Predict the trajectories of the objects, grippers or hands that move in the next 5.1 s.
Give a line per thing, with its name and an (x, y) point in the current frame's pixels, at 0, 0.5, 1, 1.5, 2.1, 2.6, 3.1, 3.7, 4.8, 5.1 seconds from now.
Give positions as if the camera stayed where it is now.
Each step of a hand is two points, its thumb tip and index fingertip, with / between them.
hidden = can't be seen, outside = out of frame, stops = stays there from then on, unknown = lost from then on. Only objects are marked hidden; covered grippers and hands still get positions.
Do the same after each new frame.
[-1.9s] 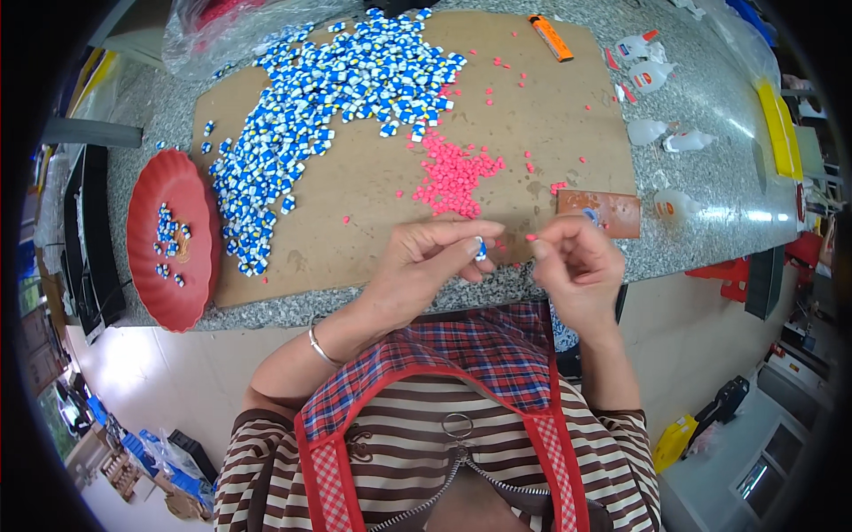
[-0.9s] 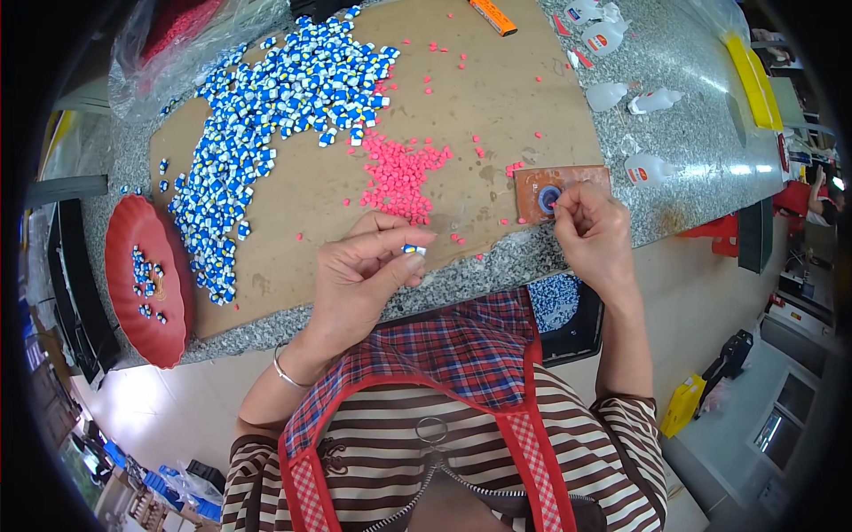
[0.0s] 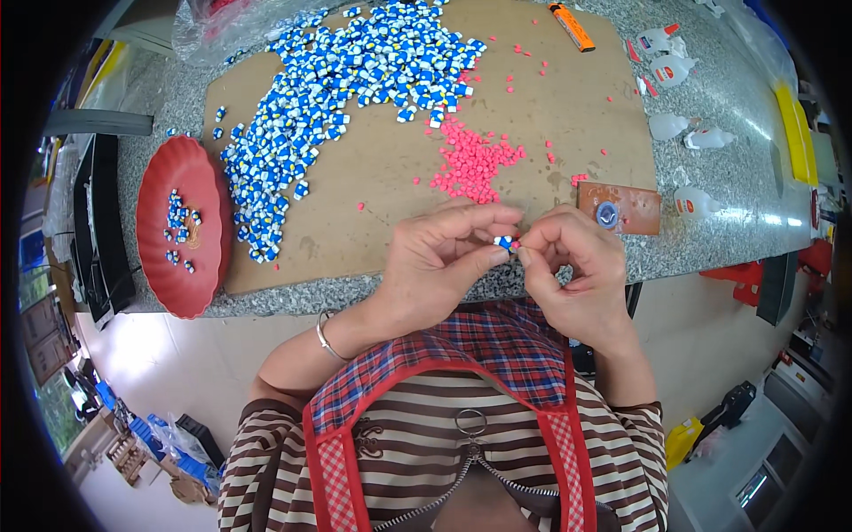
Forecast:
small blue and white toy piece: (503, 242) (501, 255) (252, 225) hidden hidden hidden hidden hidden hidden hidden
tiny pink part: (515, 245) (511, 255) (268, 226) hidden hidden hidden hidden hidden hidden hidden
left hand: (501, 253)/(519, 211) (499, 263)/(520, 222) (248, 236)/(241, 206) (373, 125)/(377, 94) (389, 190)/(407, 175) (445, 235)/(458, 226) (441, 231)/(458, 219) (445, 239)/(463, 229) (503, 254)/(512, 264) (507, 258)/(515, 271)
right hand: (523, 253)/(532, 249) (513, 265)/(523, 261) (518, 211)/(522, 204) (525, 218)/(514, 209) (524, 210)/(522, 206) (511, 212)/(511, 205) (523, 198)/(523, 191) (530, 199)/(525, 196) (515, 257)/(519, 248) (517, 263)/(523, 253)

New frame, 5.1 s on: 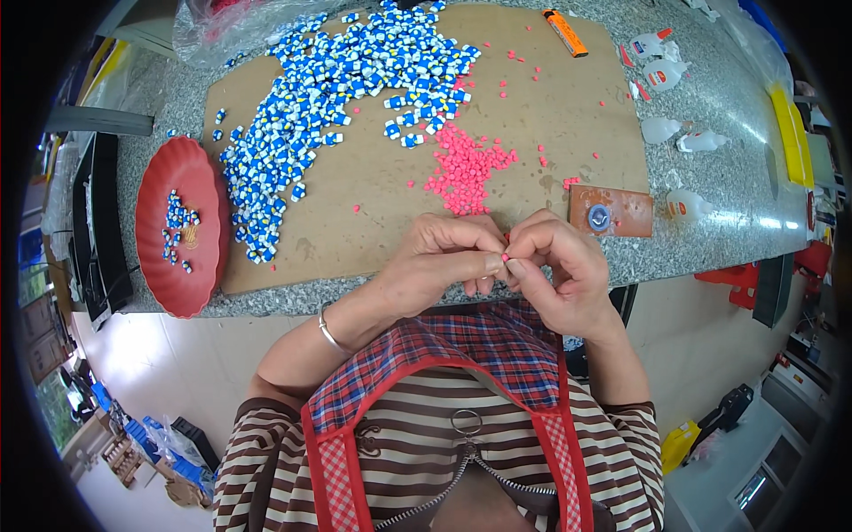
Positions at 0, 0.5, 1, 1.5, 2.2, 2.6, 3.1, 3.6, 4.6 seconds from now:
small blue and white toy piece: hidden (504, 257) (498, 250) (493, 249) (509, 241) (508, 245) (207, 217) hidden hidden
tiny pink part: (505, 258) (536, 242) (604, 225) (600, 224) (527, 243) (516, 245) (221, 215) hidden hidden
left hand: (499, 259)/(507, 272) (504, 248)/(524, 251) (496, 257)/(515, 241) (487, 249)/(507, 240) (498, 241)/(511, 227) (498, 247)/(509, 233) (215, 224)/(212, 206) (395, 148)/(411, 126) (477, 218)/(490, 219)
right hand: (509, 264)/(515, 254) (541, 247)/(544, 243) (608, 232)/(614, 232) (607, 230)/(612, 229) (531, 249)/(539, 245) (518, 251)/(527, 249) (504, 206)/(503, 198) (505, 201)/(510, 198) (499, 222)/(499, 206)

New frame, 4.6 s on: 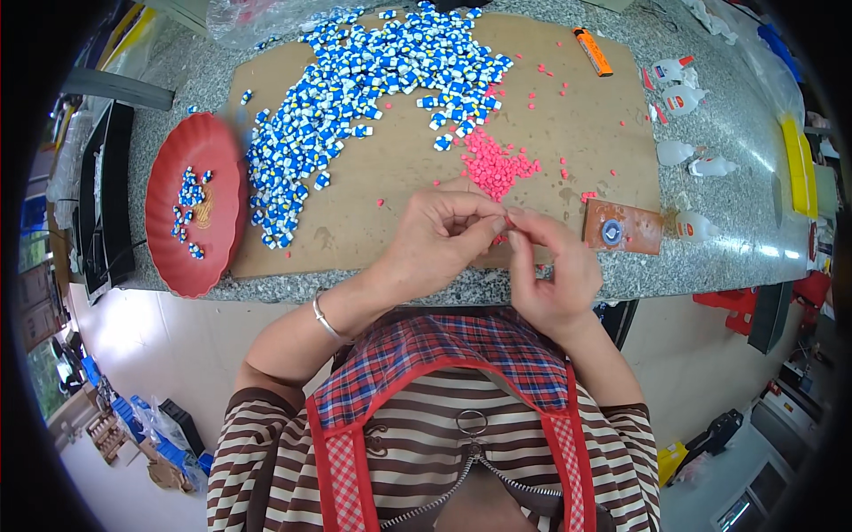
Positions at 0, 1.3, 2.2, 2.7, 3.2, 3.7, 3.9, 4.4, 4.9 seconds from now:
small blue and white toy piece: hidden (493, 249) (506, 248) (501, 239) (501, 244) (497, 253) (447, 257) hidden hidden
tiny pink part: hidden (610, 239) (615, 238) (531, 248) (512, 247) (506, 255) (461, 263) hidden hidden
small blue and white toy piece: (443, 141) (443, 141) (443, 141) (443, 141) (443, 141) (443, 141) (443, 141) (443, 141) (427, 183)
left hand: (499, 222)/(511, 224) (497, 259)/(507, 244) (497, 248)/(516, 234) (493, 238)/(511, 221) (496, 251)/(513, 223) (489, 260)/(509, 227) (435, 266)/(448, 237) (346, 170)/(350, 147) (425, 191)/(444, 179)
right hand: (520, 228)/(524, 212) (619, 244)/(623, 245) (622, 246)/(624, 245) (536, 256)/(545, 253) (524, 255)/(530, 251) (507, 265)/(517, 262) (483, 259)/(485, 251) (513, 192)/(521, 184) (530, 217)/(540, 204)

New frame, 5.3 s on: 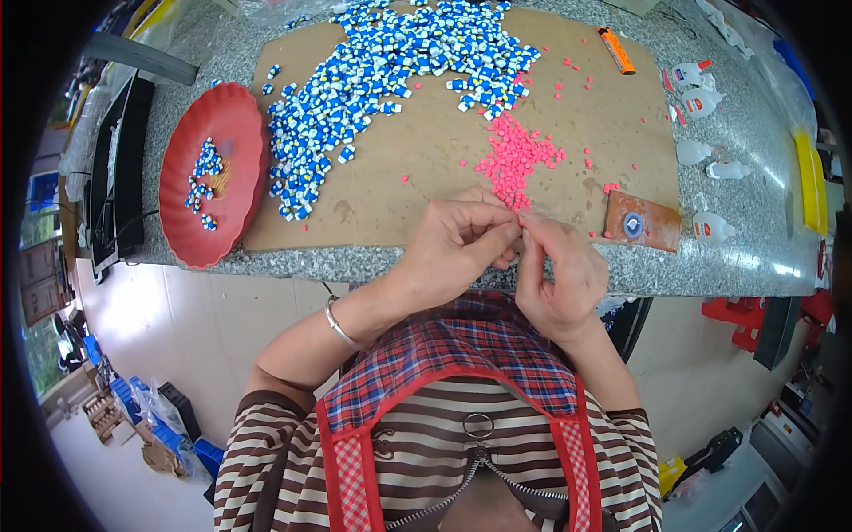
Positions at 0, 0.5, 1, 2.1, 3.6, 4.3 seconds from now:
small blue and white toy piece: (482, 202) (518, 259) hidden (536, 254) (226, 198) hidden
tiny pink part: (519, 213) (549, 262) (566, 263) (630, 227) hidden hidden
small blue and white toy piece: (391, 108) (391, 108) (391, 108) (391, 108) (391, 108) (409, 119)
left hand: (514, 226)/(525, 228) (536, 263)/(546, 263) (558, 268)/(566, 267) (528, 264)/(549, 243) (227, 202)/(224, 178) (400, 122)/(415, 108)
right hand: (530, 234)/(531, 216) (558, 264)/(566, 263) (569, 271)/(578, 268) (638, 236)/(643, 233) (573, 238)/(576, 234) (559, 230)/(562, 220)

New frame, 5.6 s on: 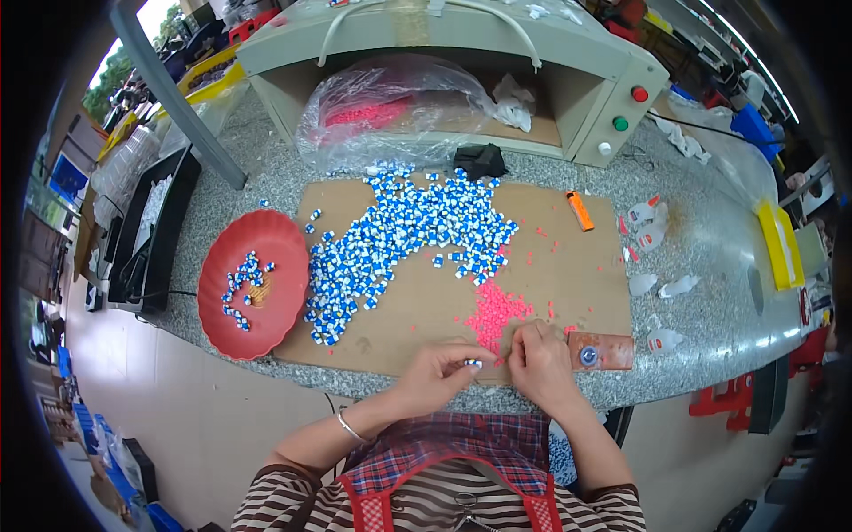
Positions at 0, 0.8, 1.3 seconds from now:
left hand: (476, 369)/(493, 359) (514, 374)/(521, 376) (508, 389)/(517, 390)
right hand: (518, 343)/(522, 340) (525, 377)/(526, 372) (523, 387)/(526, 383)

